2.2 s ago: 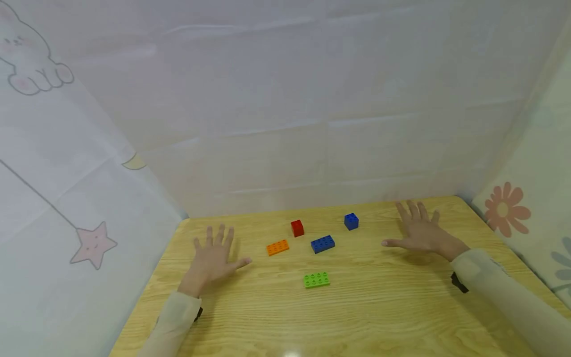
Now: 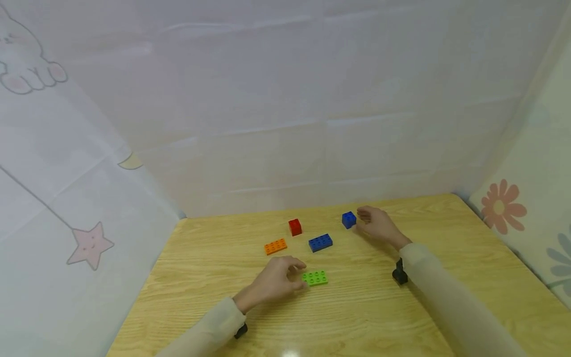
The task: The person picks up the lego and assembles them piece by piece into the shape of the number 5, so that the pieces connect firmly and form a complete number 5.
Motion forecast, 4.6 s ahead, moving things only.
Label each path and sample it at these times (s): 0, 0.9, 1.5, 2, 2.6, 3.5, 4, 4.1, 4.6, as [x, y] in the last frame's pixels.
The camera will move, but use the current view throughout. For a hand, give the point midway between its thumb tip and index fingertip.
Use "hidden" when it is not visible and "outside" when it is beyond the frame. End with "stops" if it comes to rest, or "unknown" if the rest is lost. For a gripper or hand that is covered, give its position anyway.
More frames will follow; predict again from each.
small blue square lego brick: [349, 219] [348, 219] [350, 220] [349, 225] [344, 230] [334, 250] [327, 261] [326, 263] [325, 270]
right hand: [349, 218] [343, 215] [344, 218] [343, 223] [339, 230] [331, 250] [323, 261] [322, 263] [319, 269]

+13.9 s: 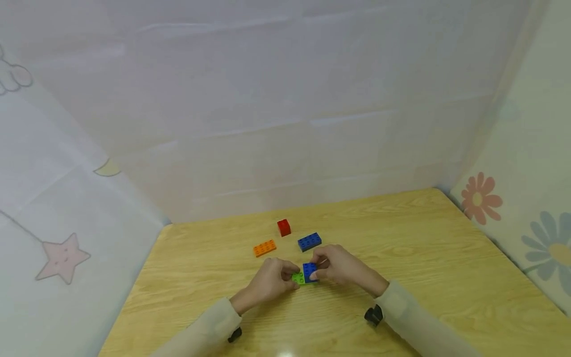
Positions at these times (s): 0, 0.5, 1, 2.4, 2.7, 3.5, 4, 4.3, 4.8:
right hand: [304, 275] [303, 274] [302, 274] [306, 238] [306, 236] [304, 240] [305, 242] [304, 243] [306, 234]

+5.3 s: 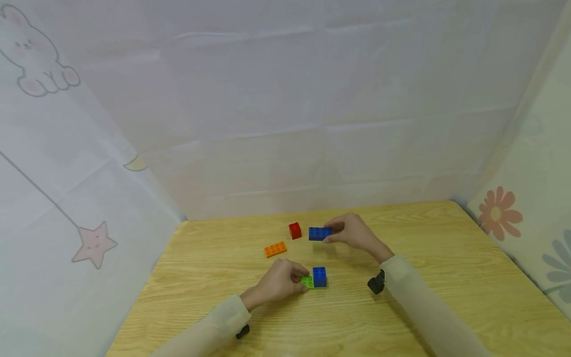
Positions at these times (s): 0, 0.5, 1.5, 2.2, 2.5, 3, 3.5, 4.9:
long blue 2x4 lego brick: [321, 234] [320, 237] [315, 250] [312, 265] [313, 268] stops
right hand: [316, 235] [315, 238] [312, 252] [309, 266] [309, 270] stops

